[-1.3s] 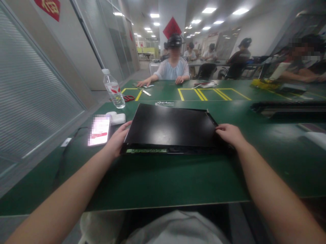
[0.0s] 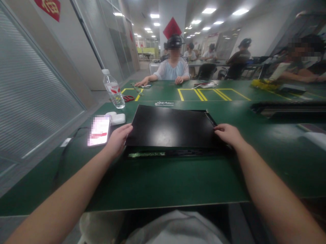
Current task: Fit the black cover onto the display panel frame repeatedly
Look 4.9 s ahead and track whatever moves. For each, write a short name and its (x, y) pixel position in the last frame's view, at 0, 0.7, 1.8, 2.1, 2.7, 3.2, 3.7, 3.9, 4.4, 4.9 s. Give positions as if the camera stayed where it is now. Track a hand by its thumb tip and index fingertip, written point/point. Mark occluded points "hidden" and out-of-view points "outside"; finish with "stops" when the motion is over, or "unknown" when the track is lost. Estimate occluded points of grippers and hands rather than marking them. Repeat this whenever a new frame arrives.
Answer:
black flat panel cover: (171, 127) (173, 125) (213, 114) (225, 111) (236, 113) (244, 114) (241, 116) (240, 116) (239, 117) (237, 112)
left hand: (135, 128)/(137, 126) (138, 131)/(139, 119) (134, 128)/(137, 128) (140, 136)/(140, 130) (141, 137)/(141, 131) (140, 137)/(141, 132) (141, 139)/(140, 131) stops

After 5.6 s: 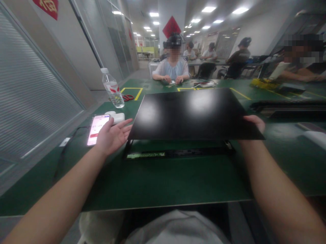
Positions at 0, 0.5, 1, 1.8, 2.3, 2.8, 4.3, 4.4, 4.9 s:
black flat panel cover: (193, 116) (166, 126) (163, 126) (168, 128) (169, 128) stops
left hand: (119, 117)/(133, 120) (118, 123)/(118, 120) (118, 125)/(118, 118) (131, 125)/(129, 122) (133, 126)/(134, 121) (134, 127)/(136, 122) (133, 135)/(136, 125) stops
right hand: (243, 117)/(243, 112) (217, 127)/(213, 122) (215, 127)/(213, 123) (219, 127)/(217, 123) (220, 127)/(218, 124) (220, 127)/(218, 125) (219, 128)/(217, 127) stops

